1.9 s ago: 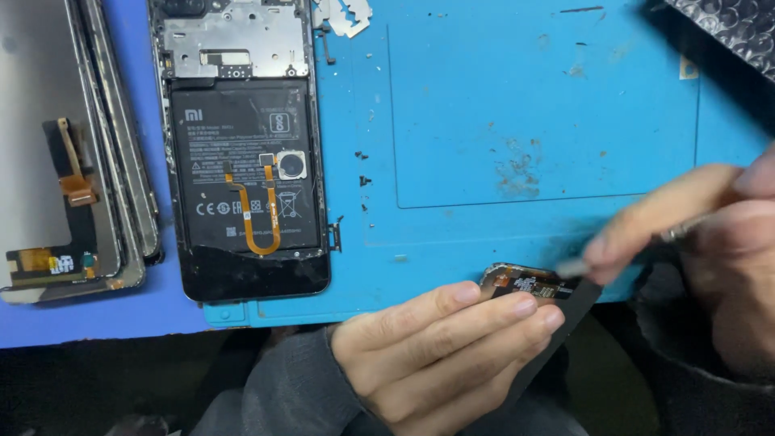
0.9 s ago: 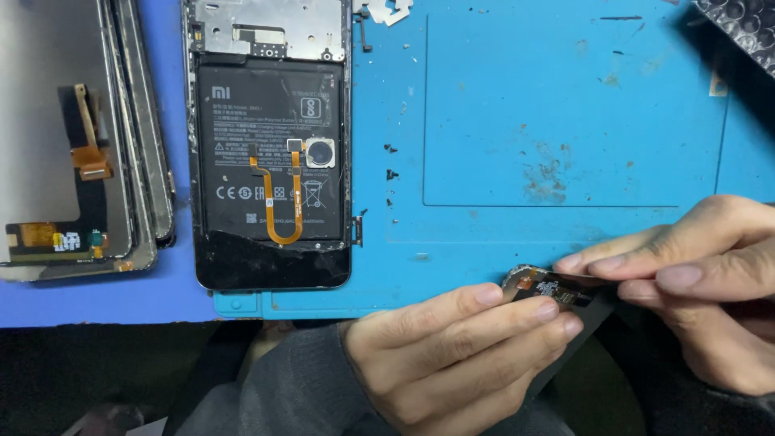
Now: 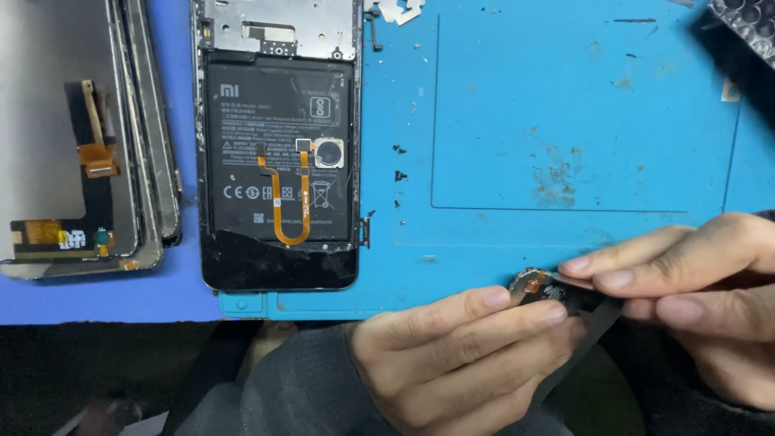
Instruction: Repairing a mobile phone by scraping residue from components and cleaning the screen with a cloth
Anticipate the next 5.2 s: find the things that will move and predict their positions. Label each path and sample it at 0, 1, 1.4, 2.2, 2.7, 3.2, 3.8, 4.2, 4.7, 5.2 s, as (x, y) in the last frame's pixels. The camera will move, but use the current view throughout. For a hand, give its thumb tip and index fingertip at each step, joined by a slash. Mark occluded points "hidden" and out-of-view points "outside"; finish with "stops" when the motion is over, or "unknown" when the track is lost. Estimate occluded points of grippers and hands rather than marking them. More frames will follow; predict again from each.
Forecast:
metal scraping spatula: (618, 294) (596, 285) (611, 287) (690, 275) (684, 271) (599, 286) (603, 283) (599, 276) (701, 283) (707, 280)
left hand: (533, 371)/(581, 339) (544, 364)/(563, 355) (543, 362)/(567, 354) (533, 369)/(572, 349) (532, 372)/(569, 350) (537, 363)/(568, 349) (539, 368)/(564, 357) (542, 365)/(567, 354) (542, 361)/(565, 354) (552, 359)/(567, 353)
right hand: (656, 312)/(623, 295) (625, 266)/(625, 279) (629, 267)/(615, 284) (638, 263)/(654, 263) (633, 265)/(658, 258) (622, 261)/(611, 284) (629, 268)/(639, 279) (627, 267)/(639, 275) (629, 270)/(646, 270) (622, 269)/(637, 273)

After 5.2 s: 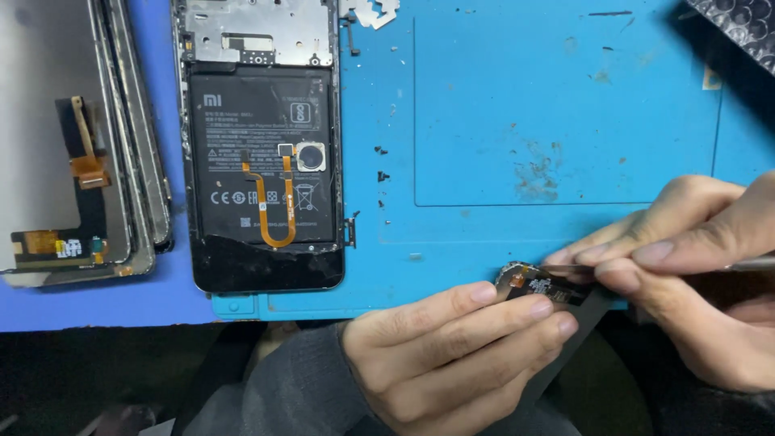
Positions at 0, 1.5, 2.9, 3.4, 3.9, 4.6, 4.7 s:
phone display panel with flex cable: (567, 299) (569, 299) (568, 302) (566, 302) (572, 310) (576, 312) (578, 312)
metal scraping spatula: (690, 269) (688, 265) (685, 259) (690, 260) (624, 261) (544, 261) (538, 272)
left hand: (539, 352)/(556, 346) (534, 356)/(555, 350) (522, 361)/(558, 344) (534, 354)/(550, 349) (538, 359)/(554, 354) (533, 379)/(572, 350) (532, 377)/(572, 349)
right hand: (608, 261)/(622, 264) (606, 257)/(643, 251) (617, 250)/(663, 238) (600, 256)/(655, 239) unknown

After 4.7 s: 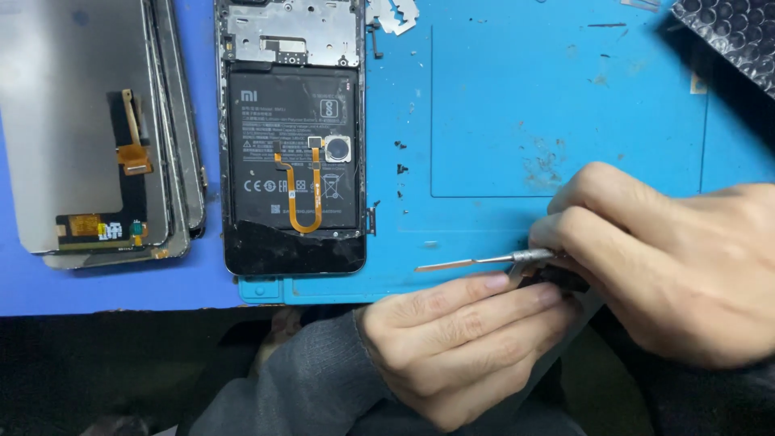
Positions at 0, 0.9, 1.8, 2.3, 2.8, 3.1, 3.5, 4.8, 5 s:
phone display panel with flex cable: (573, 288) (570, 285) (571, 289) (566, 297) (570, 287) (570, 285) (568, 282) (541, 278) (550, 280)
metal scraping spatula: (535, 254) (657, 225) (536, 238) (517, 257) (633, 204) (652, 203) (683, 202) (553, 266) (583, 263)
left hand: (532, 347)/(567, 324) (544, 333)/(564, 323) (540, 343)/(564, 331) (534, 348)/(559, 329) (542, 337)/(564, 327) (551, 331)/(559, 333) (553, 321)/(554, 329) (514, 327)/(562, 306) (516, 325)/(557, 313)
right hand: (565, 238)/(534, 229) (636, 231)/(660, 257) (530, 235)/(521, 235) (560, 235)/(534, 233) (625, 222)/(619, 240) outside/(697, 134) (664, 200)/(644, 195) (609, 279)/(582, 264) (611, 246)/(587, 257)

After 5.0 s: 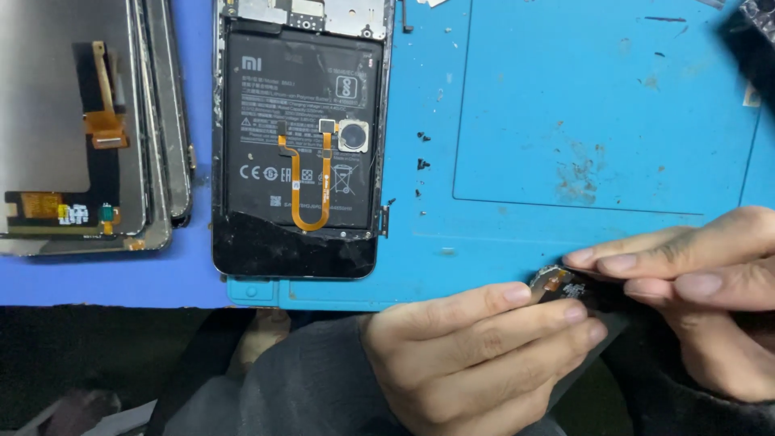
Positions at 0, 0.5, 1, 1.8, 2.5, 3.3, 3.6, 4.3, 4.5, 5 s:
metal scraping spatula: (612, 281) (597, 284) (605, 282) (737, 310) (626, 274) (598, 283) (614, 277) (728, 235) (719, 238) (726, 256)
left hand: (557, 357)/(596, 342) (553, 360)/(597, 341) (558, 357)/(593, 347) (567, 359)/(588, 355) (561, 362)/(590, 350) (560, 361)/(587, 355) (557, 364)/(590, 354) (557, 368)/(589, 357) (558, 376)/(592, 355) (557, 376)/(591, 353)
right hand: (646, 266)/(617, 275) (656, 311)/(653, 280) (649, 284)/(668, 286) (627, 283)/(606, 292) (649, 246)/(624, 261) (621, 260)/(603, 279) (640, 265)/(649, 278) (666, 228)/(620, 249) (639, 229)/(662, 245) (647, 251)/(699, 239)

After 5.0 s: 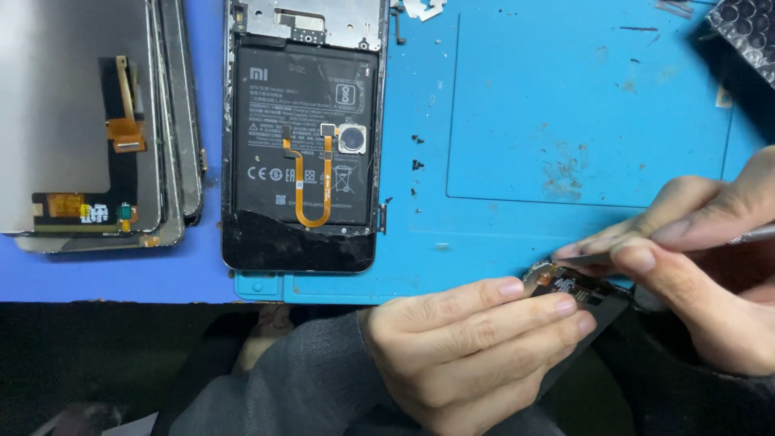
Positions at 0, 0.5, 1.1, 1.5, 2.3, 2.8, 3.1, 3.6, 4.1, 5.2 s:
phone display panel with flex cable: (586, 302) (585, 304) (589, 301) (592, 301) (598, 305) (594, 317) (599, 306) (599, 304) (603, 325) (678, 188)
metal scraping spatula: (702, 243) (700, 250) (700, 250) (704, 239) (573, 229) (544, 244) (587, 224) (717, 225) (651, 271) outside
left hand: (547, 357)/(580, 338) (544, 355)/(577, 336) (548, 352)/(578, 338) (547, 358)/(583, 337) (561, 368)/(586, 347) (552, 375)/(592, 342) (563, 371)/(595, 343) (575, 349)/(583, 349) (606, 408)/(650, 402) outside/(723, 117)
right hand: (631, 242)/(677, 228) (633, 244)/(690, 225) (626, 248)/(677, 233) (648, 237)/(673, 227) (560, 259)/(546, 253) (560, 244)/(553, 242) (594, 238)/(585, 231) (657, 252)/(686, 255) (633, 321)/(609, 293) outside/(749, 214)

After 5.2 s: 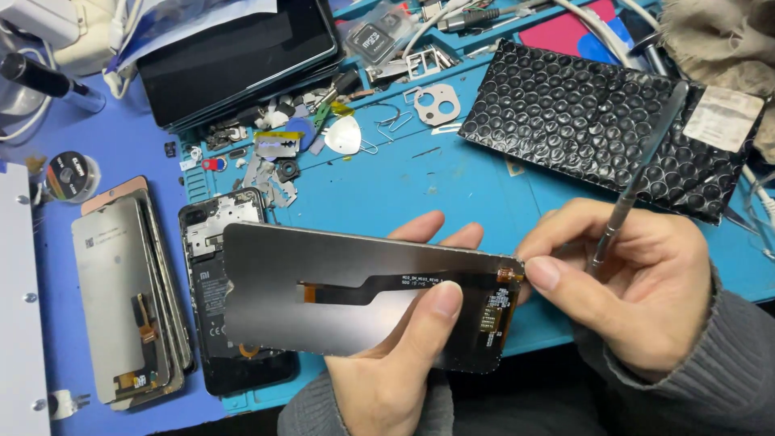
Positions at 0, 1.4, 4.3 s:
phone display panel with flex cable: (373, 297) (374, 271) outside
metal scraping spatula: (636, 182) (627, 195) (491, 321)
beige cleaning cloth: (729, 46) (729, 46) (620, 280)
left hand: (454, 292)/(431, 226) (449, 290)/(399, 198) outside
right hand: (530, 260)/(522, 265) (522, 282)/(524, 296) (502, 303)/(552, 338)

